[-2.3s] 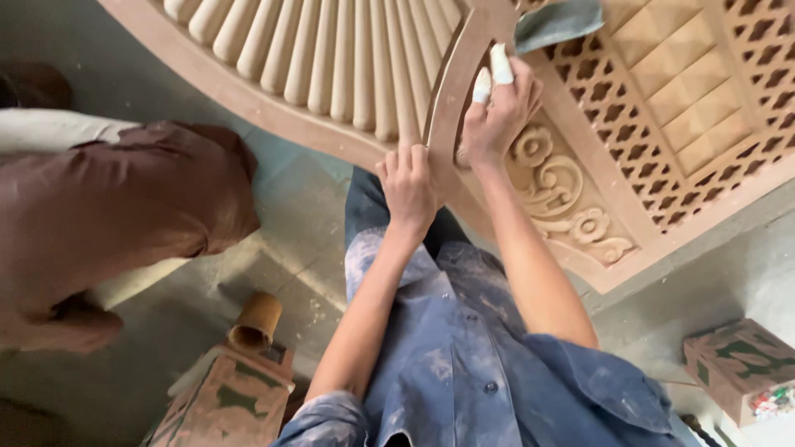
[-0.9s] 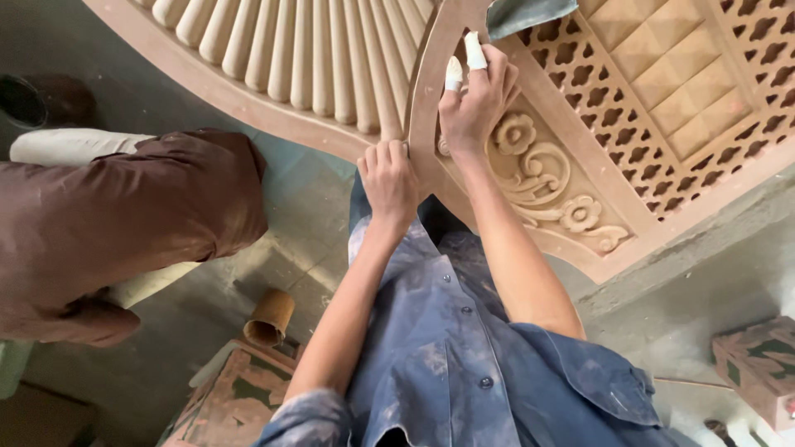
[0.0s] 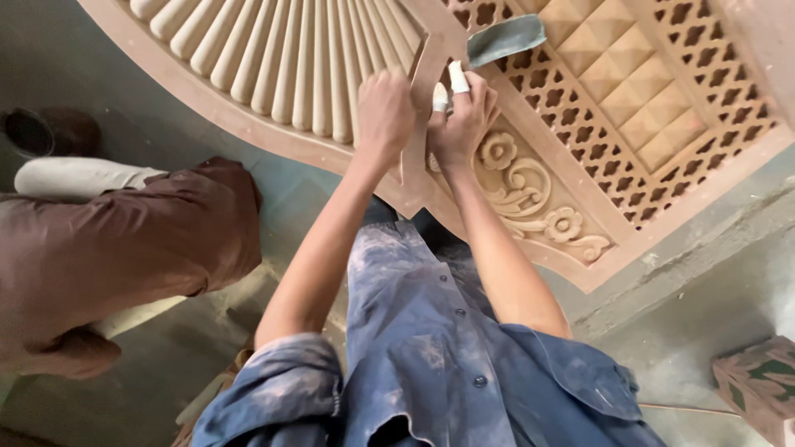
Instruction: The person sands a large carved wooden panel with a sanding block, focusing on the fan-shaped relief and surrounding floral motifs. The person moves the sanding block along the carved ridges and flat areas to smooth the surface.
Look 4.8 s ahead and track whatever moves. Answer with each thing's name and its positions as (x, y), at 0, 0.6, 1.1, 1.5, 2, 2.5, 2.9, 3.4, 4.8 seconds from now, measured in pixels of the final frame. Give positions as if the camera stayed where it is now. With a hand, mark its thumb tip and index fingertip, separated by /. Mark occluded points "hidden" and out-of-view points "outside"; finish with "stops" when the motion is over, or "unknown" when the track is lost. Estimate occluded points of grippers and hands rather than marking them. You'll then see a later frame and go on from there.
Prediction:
small folded dark sandpaper piece: hidden (378, 113) (362, 67) (381, 22) (383, 10) outside outside hidden hidden
left hand: (401, 93)/(401, 90) (373, 91)/(371, 104) (370, 78)/(363, 77) (367, 45)/(380, 26) outside outside outside outside outside
right hand: (441, 89)/(454, 64) (433, 96)/(448, 72) (375, 79)/(393, 60) (371, 22)/outside (392, 17)/outside (392, 21)/outside (388, 4)/outside (389, 4)/outside outside

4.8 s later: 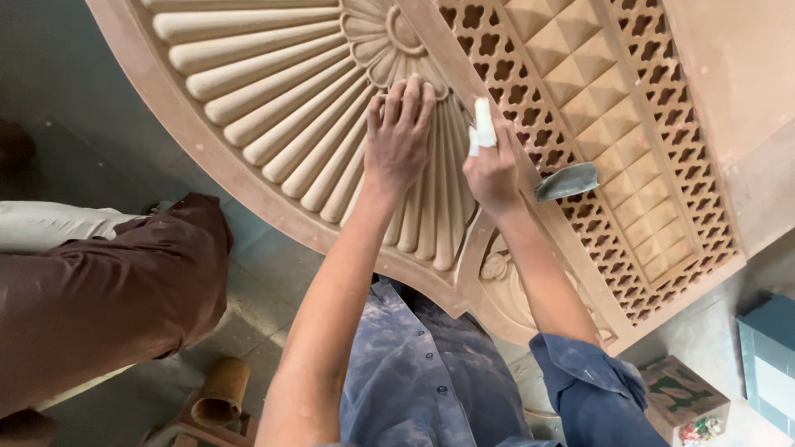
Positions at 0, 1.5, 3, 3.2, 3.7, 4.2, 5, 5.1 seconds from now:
small folded dark sandpaper piece: hidden hidden hidden hidden hidden (418, 75) (416, 142) (422, 175)
left hand: (417, 126)/(427, 86) (414, 114)/(404, 74) (369, 86)/(344, 54) (371, 85)/(345, 53) (370, 87)/(345, 55) (367, 86)/(342, 50) (395, 123)/(396, 106) (409, 169)/(409, 156)
right hand: (477, 131)/(480, 108) (442, 78)/(444, 60) (425, 79)/(433, 46) (421, 84)/(428, 54) (422, 87)/(434, 53) (421, 83)/(421, 64) (428, 151)/(438, 114) (418, 191)/(429, 152)

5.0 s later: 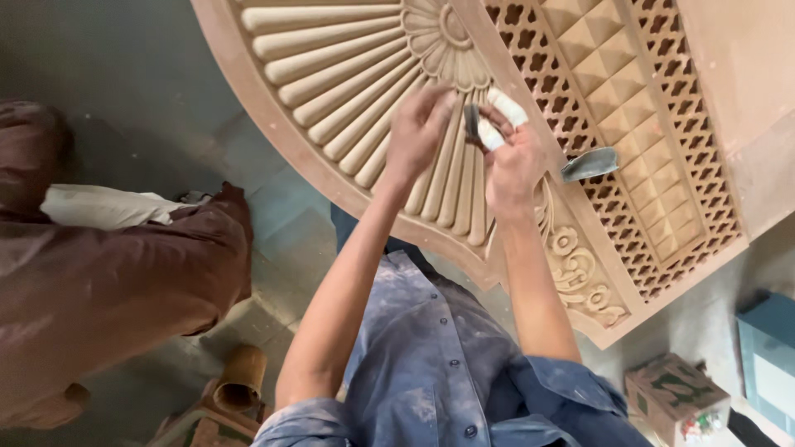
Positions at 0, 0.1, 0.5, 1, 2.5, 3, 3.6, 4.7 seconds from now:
small folded dark sandpaper piece: (472, 122) (478, 150) (489, 257) (477, 275) hidden hidden hidden hidden
left hand: (455, 105)/(453, 92) (469, 144)/(466, 134) (479, 250)/(474, 248) (464, 249)/(459, 211) (417, 62)/(393, 22) (416, 68)/(392, 30) (412, 61)/(393, 24) (405, 61)/(391, 23)
right hand: (484, 129)/(492, 98) (476, 163)/(485, 130) (503, 259)/(503, 233) (481, 282)/(486, 258) (463, 88)/(471, 67) (445, 90)/(450, 59) (441, 85)/(441, 62) (438, 58)/(440, 27)

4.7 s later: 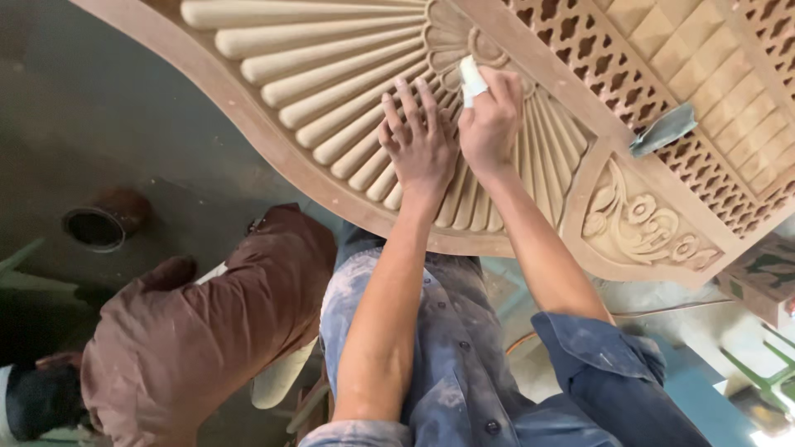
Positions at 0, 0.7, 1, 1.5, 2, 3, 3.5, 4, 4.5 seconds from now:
right hand: (474, 95)/(471, 66) (468, 92)/(455, 77) (472, 89)/(464, 84) (473, 95)/(465, 90) (481, 96)/(478, 96) (470, 65)/(461, 53) (463, 84)/(453, 74) (448, 82)/(437, 66) (459, 67)/(452, 62)

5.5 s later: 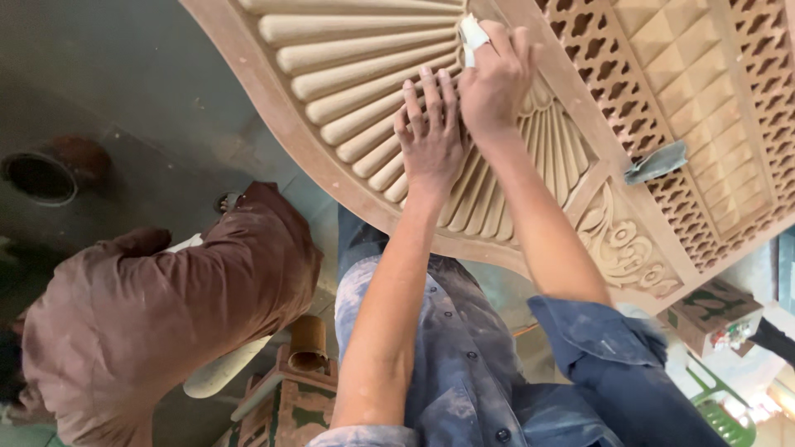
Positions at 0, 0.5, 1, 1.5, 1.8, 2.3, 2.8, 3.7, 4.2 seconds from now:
small folded dark sandpaper piece: hidden hidden hidden (466, 56) (477, 28) (478, 36) (474, 25) hidden hidden
left hand: (458, 111)/(441, 75) (456, 110)/(442, 72) (451, 116)/(440, 75) (450, 118)/(442, 81) (420, 82)/(396, 42) (413, 59)/(390, 16) (410, 52)/(388, 7) stops
right hand: (485, 56)/(481, 38) (484, 50)/(480, 25) (475, 62)/(469, 34) (473, 58)/(469, 45) (478, 28)/(492, 3) (472, 34)/(485, 6) (470, 27)/outside (512, 61)/(520, 35) (535, 83)/(528, 50)

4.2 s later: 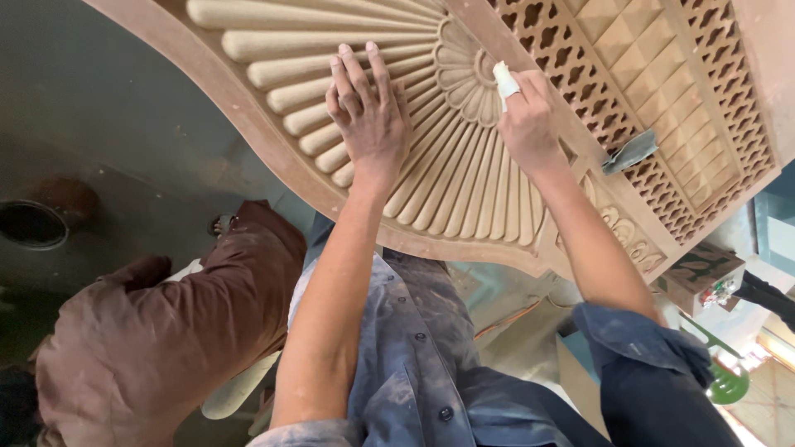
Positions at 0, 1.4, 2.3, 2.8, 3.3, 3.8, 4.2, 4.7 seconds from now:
small folded dark sandpaper piece: hidden hidden hidden (495, 66) (472, 112) (452, 154) (437, 185) (360, 177)
left hand: (395, 82)/(371, 48) (397, 82)/(374, 46) (404, 83)/(379, 48) (407, 84)/(383, 49) (384, 149)/(367, 103) (419, 141)/(405, 86) (428, 166)/(417, 142) (369, 160)/(361, 165)
right hand: (512, 99)/(501, 71) (486, 125)/(501, 92) (468, 108)/(503, 73) (450, 99)/(480, 58) (424, 154)/(434, 122) (476, 132)/(472, 126) (450, 183)/(450, 164) (375, 183)/(390, 165)

